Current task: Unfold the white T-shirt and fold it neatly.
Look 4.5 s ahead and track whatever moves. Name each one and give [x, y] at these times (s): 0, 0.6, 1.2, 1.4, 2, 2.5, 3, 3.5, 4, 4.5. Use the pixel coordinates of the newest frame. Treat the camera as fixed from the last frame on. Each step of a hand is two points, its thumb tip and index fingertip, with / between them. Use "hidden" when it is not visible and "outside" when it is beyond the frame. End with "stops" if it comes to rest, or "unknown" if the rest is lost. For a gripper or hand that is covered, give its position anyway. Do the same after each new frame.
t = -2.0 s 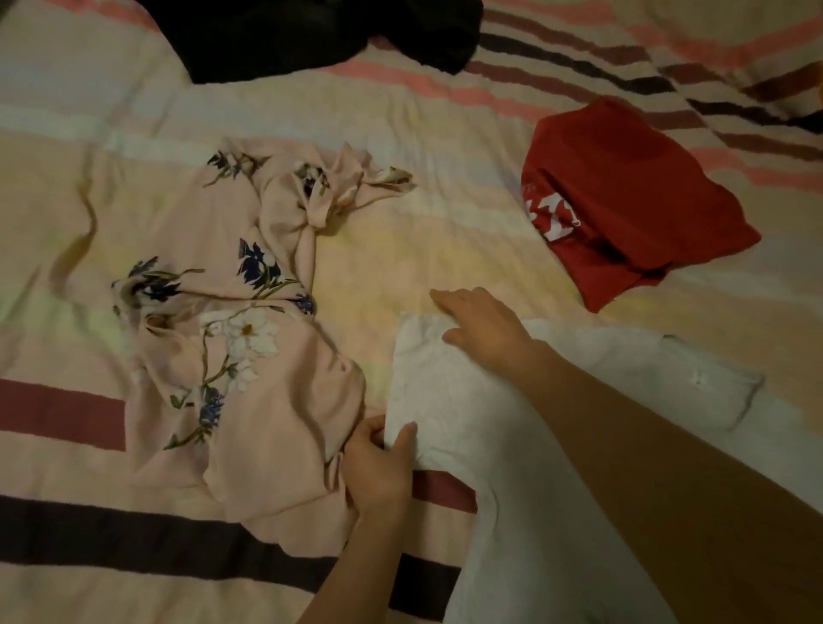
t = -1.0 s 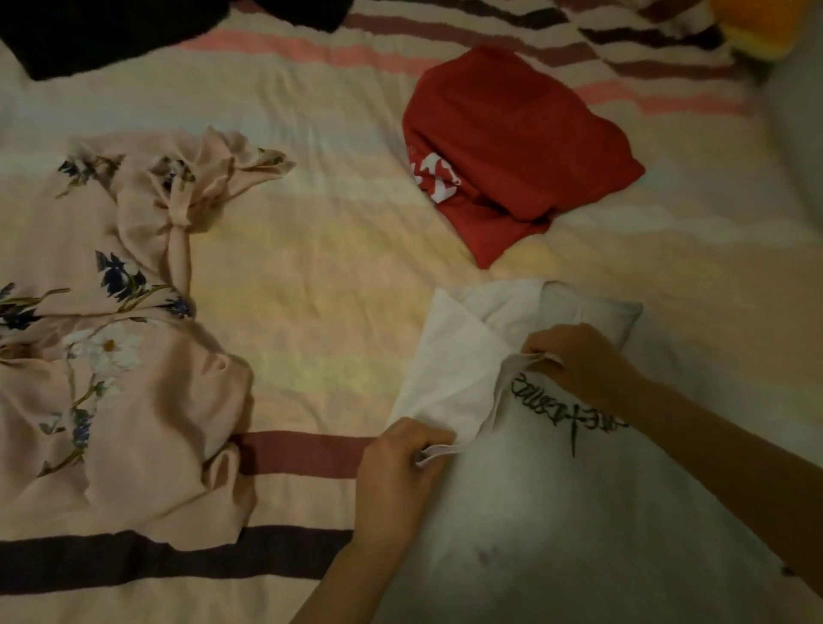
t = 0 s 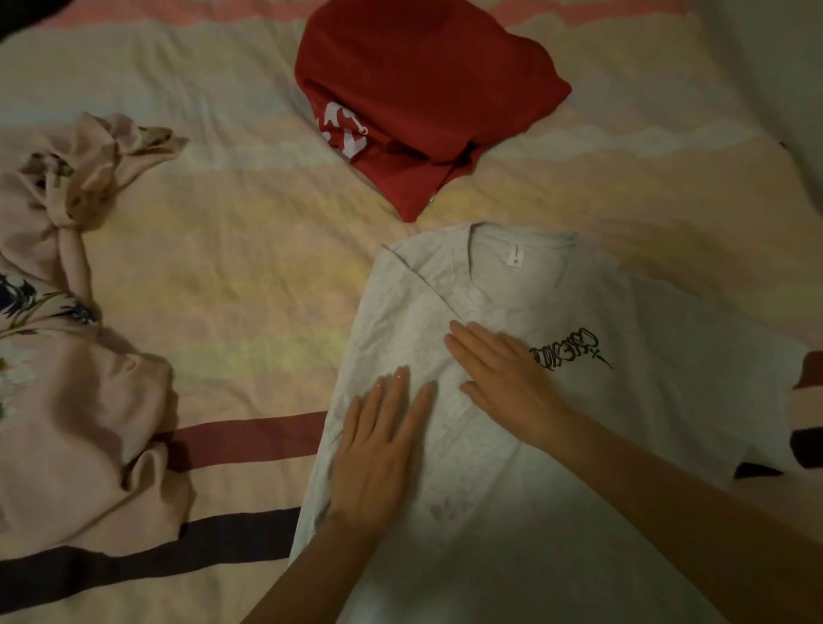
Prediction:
white T-shirt: [514, 482] [511, 451] [511, 451] [512, 416] [533, 405] [540, 398] [471, 435] [476, 452] [477, 445] [459, 460]
left hand: [408, 439]/[418, 381] [455, 430]/[446, 369] [685, 318]/[697, 285] [711, 309]/[716, 283] [738, 313]/[740, 305] [764, 328]/[772, 320] [588, 333]/[636, 332] [621, 320]/[626, 308] [645, 298]/[654, 289] [588, 372]/[620, 317]
right hand: [463, 386]/[455, 339] [543, 384]/[557, 345] [771, 410]/[810, 398] [776, 401]/[801, 396] [786, 392]/[791, 385] outside [660, 420]/[644, 425] [659, 424]/[647, 409] [674, 459]/[680, 446] [580, 449]/[618, 403]

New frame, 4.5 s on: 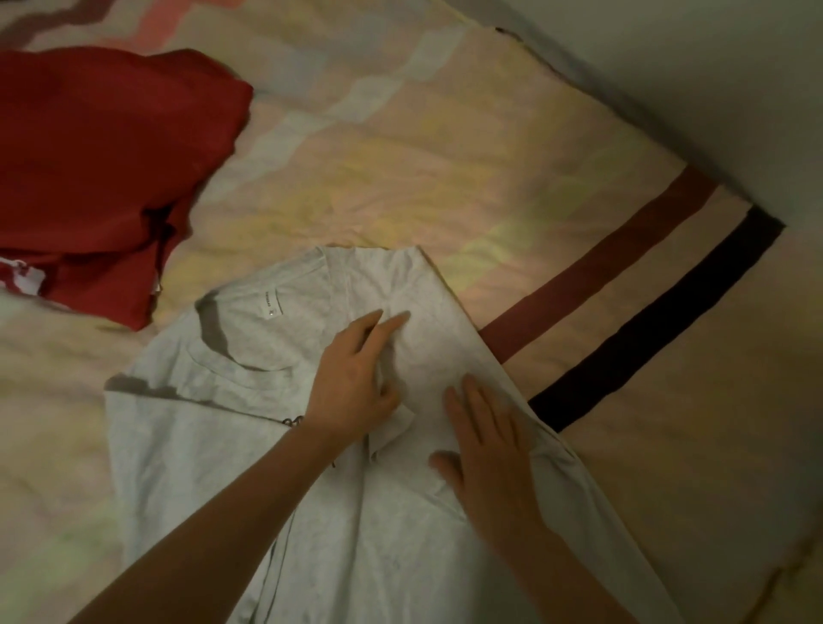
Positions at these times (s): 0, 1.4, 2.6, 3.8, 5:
white T-shirt: [360, 515] [376, 522] [359, 475] [418, 602] [398, 580]
left hand: [397, 387]/[399, 314] [427, 439]/[402, 358] [165, 320]/[162, 320] outside/[274, 604] [145, 543]/[153, 531]
right hand: [431, 467]/[448, 397] [470, 452]/[510, 405] [361, 253]/[367, 250] [469, 557]/[462, 515] [479, 394]/[491, 392]

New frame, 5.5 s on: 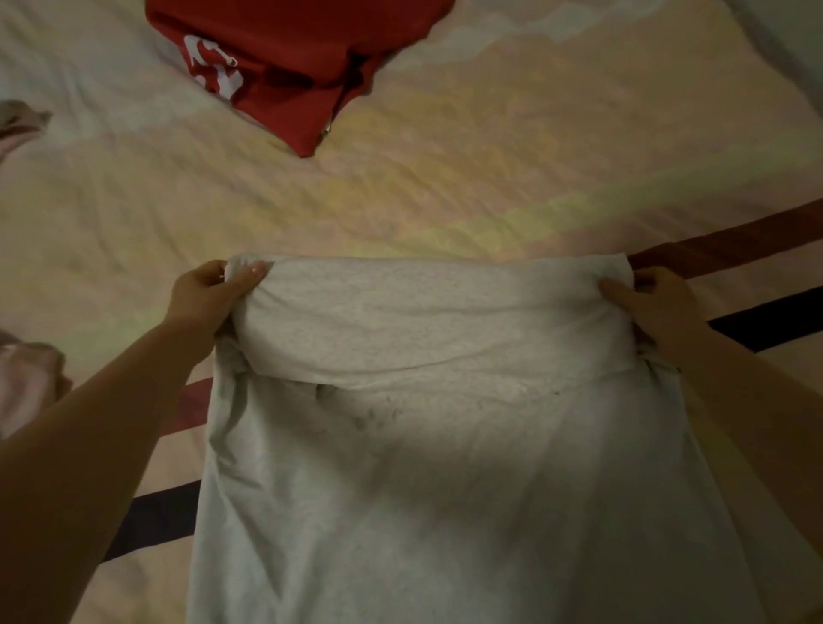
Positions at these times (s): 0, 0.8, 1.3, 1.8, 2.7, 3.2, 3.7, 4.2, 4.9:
white T-shirt: [444, 450] [441, 432] [445, 441] [451, 469] [450, 484] [445, 427] [457, 468] [459, 587] [459, 582]
left hand: [266, 260]/[259, 268] [416, 326]/[398, 253] [305, 390]/[243, 305] [243, 569]/[222, 554] [262, 361]/[241, 303] [359, 280]/[350, 211] [351, 311]/[337, 301] [318, 577]/[329, 576] [379, 547]/[362, 462]
right hand: [602, 274]/[619, 274] [444, 323]/[474, 253] [601, 370]/[643, 314] [685, 531]/[703, 501] [591, 370]/[614, 311] [513, 278]/[527, 216] [545, 305]/[551, 294] [582, 555]/[583, 542] [472, 556]/[495, 459]

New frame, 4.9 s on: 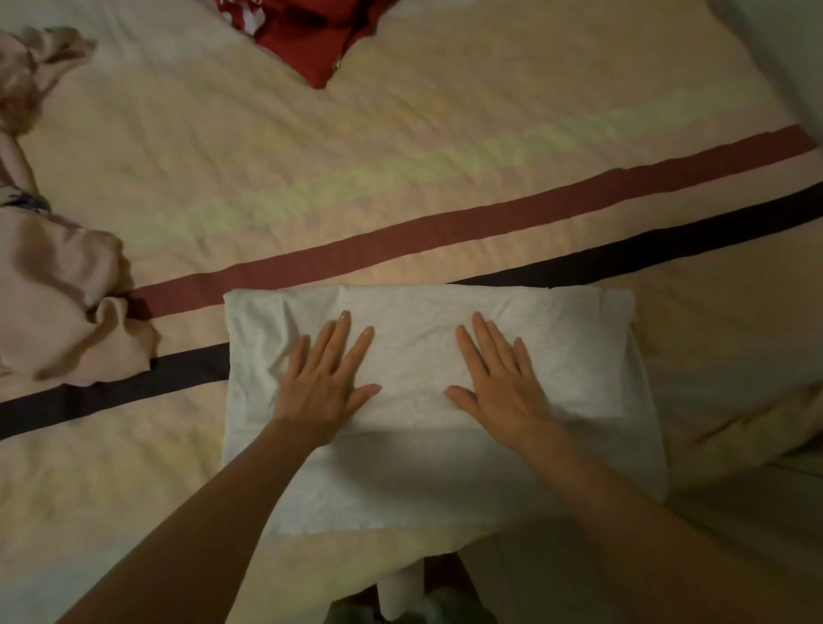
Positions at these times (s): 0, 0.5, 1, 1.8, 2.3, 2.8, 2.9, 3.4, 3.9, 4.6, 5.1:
white T-shirt: [435, 405] [434, 406] [432, 407] [427, 269] [424, 288] [434, 300] [437, 315] [430, 362] [429, 372] stops
left hand: [376, 380]/[363, 324] [319, 407]/[295, 355] [379, 331]/[373, 267] [329, 173]/[321, 159] [320, 220]/[313, 207] [277, 280]/[279, 268] [282, 332]/[280, 318] [291, 439]/[302, 414] [368, 340]/[366, 287] [414, 345]/[403, 300] [324, 339]/[304, 295]
right hand: [445, 385]/[467, 322] [542, 391]/[566, 349] [459, 328]/[472, 263] [489, 161]/[500, 159] [492, 221]/[506, 210] [551, 266]/[557, 251] [548, 314]/[552, 303] [546, 422]/[542, 404] [461, 377]/[472, 302] [420, 340]/[442, 293] [527, 339]/[558, 296]

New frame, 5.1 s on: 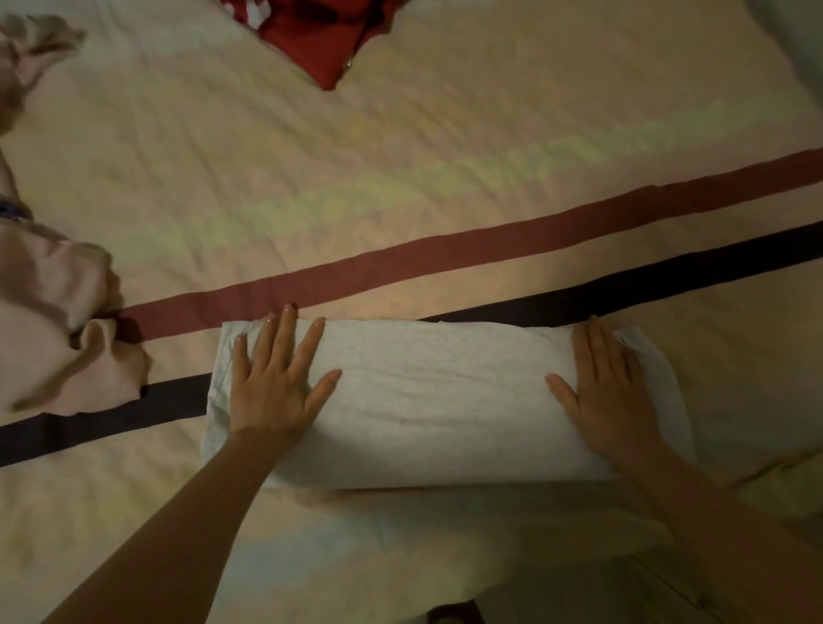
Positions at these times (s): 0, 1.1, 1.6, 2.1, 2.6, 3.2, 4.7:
white T-shirt: [444, 405] [357, 426] [427, 418] [565, 395] [550, 405] [583, 405] [562, 403]
left hand: [333, 368]/[311, 318] [271, 450]/[227, 431] [370, 427]/[330, 395] [573, 431]/[476, 352] [639, 453]/[610, 410] [533, 372]/[520, 324] [506, 409]/[455, 348]
right hand: [552, 372]/[584, 325] [244, 372]/[221, 364] [369, 304]/[306, 256] [595, 340]/[573, 323] [647, 362]/[626, 341] [553, 364]/[558, 310] [626, 365]/[666, 324]

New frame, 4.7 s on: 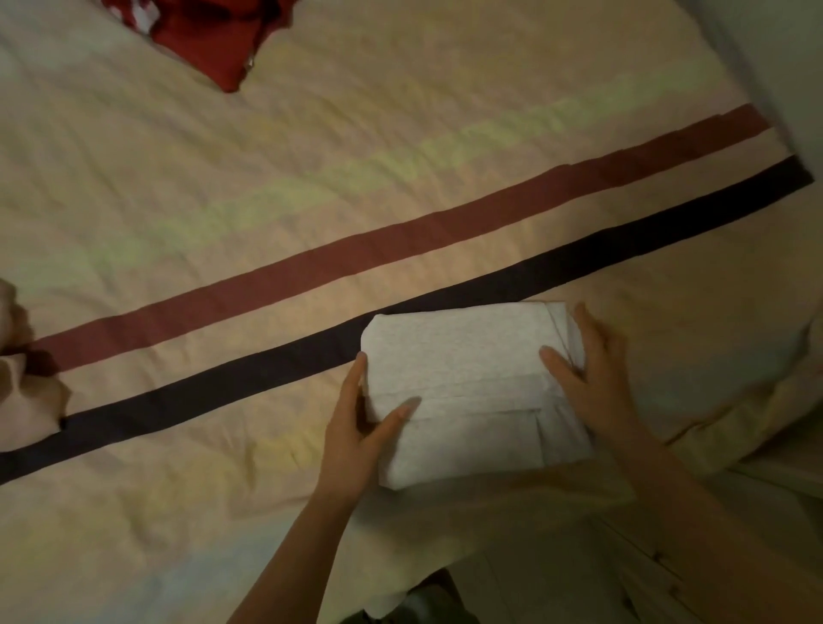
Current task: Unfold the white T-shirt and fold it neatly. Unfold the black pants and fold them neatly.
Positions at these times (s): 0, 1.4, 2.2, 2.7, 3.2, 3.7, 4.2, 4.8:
white T-shirt: [473, 392] outside outside outside hidden hidden hidden hidden
left hand: [417, 405]/[366, 349] [789, 172]/outside [766, 116]/[762, 78] outside unknown
right hand: [542, 347]/[579, 302] outside outside outside unknown

